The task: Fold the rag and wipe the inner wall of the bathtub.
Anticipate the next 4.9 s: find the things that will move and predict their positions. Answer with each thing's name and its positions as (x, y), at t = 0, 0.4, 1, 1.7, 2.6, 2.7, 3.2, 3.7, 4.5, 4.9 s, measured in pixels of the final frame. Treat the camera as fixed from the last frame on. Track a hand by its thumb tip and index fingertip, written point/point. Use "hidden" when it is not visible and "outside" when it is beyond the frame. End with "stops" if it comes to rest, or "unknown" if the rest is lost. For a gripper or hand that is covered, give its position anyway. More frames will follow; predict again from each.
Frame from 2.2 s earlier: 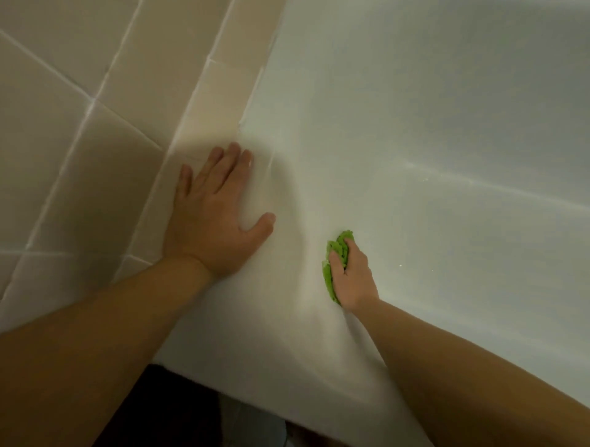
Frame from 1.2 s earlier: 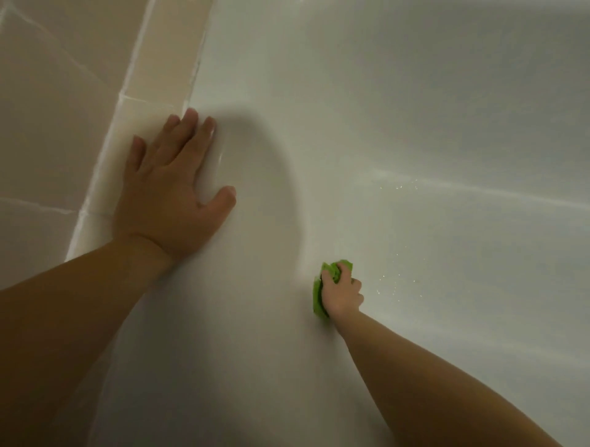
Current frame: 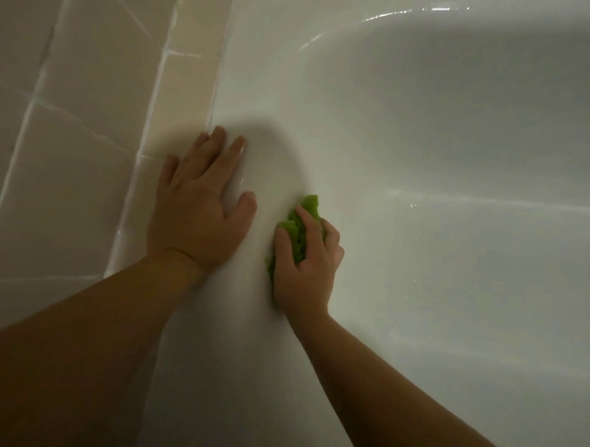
green rag: (297, 240) (353, 265) (317, 218) (314, 187) (324, 158) (307, 143) (271, 211) (275, 257) (372, 149) (367, 134)
left hand: (249, 193)/(235, 135) (251, 182)/(236, 124) (253, 176)/(237, 120) (245, 150)/(243, 107) (236, 120)/(243, 94) (233, 125)/(240, 97) (227, 171)/(228, 139) (232, 169)/(231, 132) (294, 67)/(293, 16) (320, 43)/outside
right hand: (281, 232)/(296, 210) (349, 257)/(358, 249) (305, 222)/(316, 201) (303, 189)/(313, 169) (320, 141)/(332, 128) (303, 125)/(316, 110) (264, 196)/(279, 172) (265, 255)/(277, 226) (371, 139)/(386, 140) (373, 123)/(399, 124)

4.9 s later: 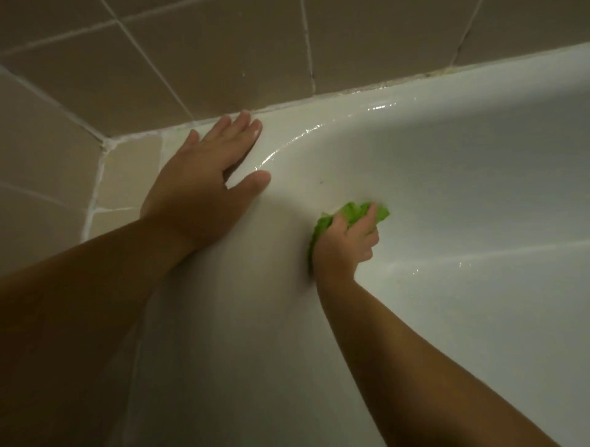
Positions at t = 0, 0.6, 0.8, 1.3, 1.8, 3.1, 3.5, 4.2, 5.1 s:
green rag: (345, 224) (357, 233) (361, 241) (372, 165) (373, 210) (395, 231) (411, 175) (476, 118) (510, 112)
left hand: (264, 168)/(256, 113) (274, 156)/(276, 114) (294, 156)/(292, 109) (315, 156)/(318, 101) (312, 152)/(321, 103) (379, 142)/(383, 88) (382, 129)/(385, 90) (398, 130)/(399, 85) (445, 122)/(444, 76)
right hand: (348, 213)/(376, 206) (352, 231)/(388, 213) (340, 254)/(380, 223) (352, 188)/(389, 153) (364, 229)/(372, 202) (390, 250)/(387, 230) (397, 201)/(401, 176) (450, 153)/(467, 110) (487, 148)/(504, 107)

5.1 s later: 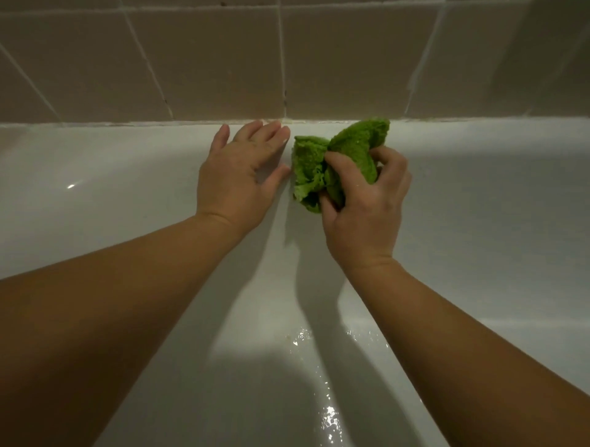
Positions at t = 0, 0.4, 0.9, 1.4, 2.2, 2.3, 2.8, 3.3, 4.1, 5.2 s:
green rag: (338, 163) (343, 292) (377, 171) (369, 263) (388, 292) (404, 260) (426, 241) (488, 177) (515, 203) (564, 174)
left hand: (284, 162)/(282, 124) (319, 160)/(313, 121) (331, 154)/(328, 124) (362, 154)/(355, 122) (405, 160)/(401, 123) (406, 161)/(401, 124) (428, 158)/(422, 122) (448, 160)/(443, 123) (495, 157)/(485, 120) (525, 157)/(525, 123)
right hand: (328, 193)/(331, 157) (362, 308)/(343, 291) (362, 204)/(368, 169) (371, 287)/(365, 267) (400, 315)/(386, 291) (406, 284)/(400, 259) (427, 264)/(423, 242) (471, 205)/(484, 172) (502, 227)/(516, 197) (548, 200)/(569, 163)

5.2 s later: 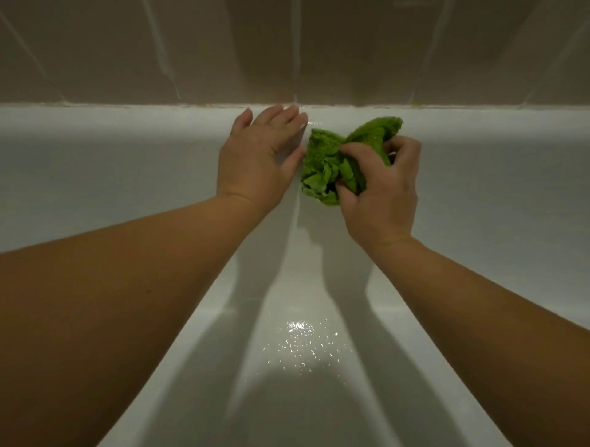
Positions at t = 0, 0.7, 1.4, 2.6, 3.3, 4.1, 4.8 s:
green rag: (346, 160) (366, 226) (368, 286) (409, 246) (446, 245) (501, 171) (468, 261)
left hand: (300, 143)/(300, 111) (357, 155)/(352, 114) (386, 159)/(377, 112) (418, 155)/(417, 111) (458, 144)/(449, 109) (466, 148)/(450, 112) (501, 161)/(500, 111)
right hand: (339, 186)/(346, 149) (361, 247)/(364, 218) (371, 299)/(364, 277) (413, 263)/(409, 243) (460, 268)/(449, 247) (488, 194)/(504, 159) (464, 273)/(470, 251)

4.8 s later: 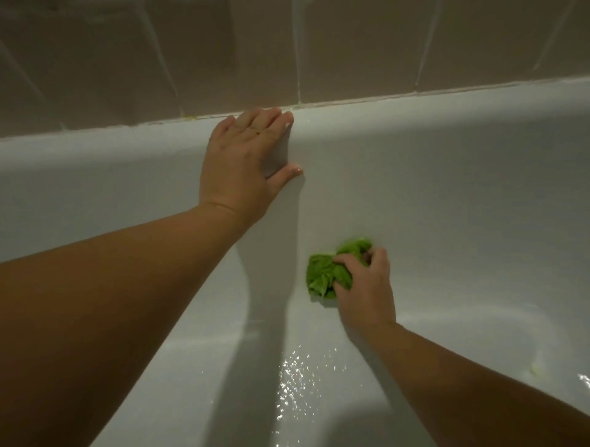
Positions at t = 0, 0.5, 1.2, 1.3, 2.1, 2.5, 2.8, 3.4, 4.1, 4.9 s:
green rag: (336, 270) (339, 215) (378, 198) (374, 233) (376, 291) (438, 148) (404, 257) (440, 167) (463, 173) (482, 202)
left hand: (297, 163)/(282, 113) (303, 165)/(285, 112) (333, 198)/(289, 109) (337, 200)/(290, 111) (358, 206)/(319, 107) (365, 206)/(335, 104) (380, 204)/(348, 102) (392, 202)/(367, 101) (409, 197)/(386, 97) (435, 193)/(418, 94)
right hand: (335, 284)/(334, 259) (338, 238)/(337, 207) (374, 221)/(378, 186) (374, 252)/(375, 222) (383, 301)/(375, 279) (435, 174)/(439, 138) (408, 276)/(404, 250) (433, 193)/(446, 154) (454, 192)/(476, 146) (474, 213)/(491, 189)

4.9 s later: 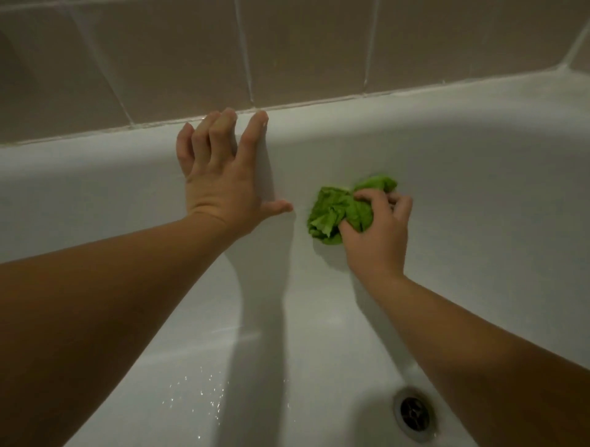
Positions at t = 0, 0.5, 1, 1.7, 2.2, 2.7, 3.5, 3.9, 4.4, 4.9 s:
green rag: (347, 210) (361, 251) (423, 171) (410, 272) (445, 180) (546, 152) outside outside (520, 244) (550, 217)
left hand: (293, 205)/(255, 111) (321, 199)/(290, 104) (328, 199)/(298, 103) (332, 200)/(301, 104) (334, 190)/(312, 107) (532, 192)/(513, 126) outside outside (552, 240)/(495, 220) outside/(539, 195)
right hand: (343, 221)/(352, 198) (361, 264)/(375, 238) (415, 187)/(447, 156) (406, 283)/(424, 259) (436, 194)/(468, 165) (547, 170)/(582, 128) outside outside outside outside

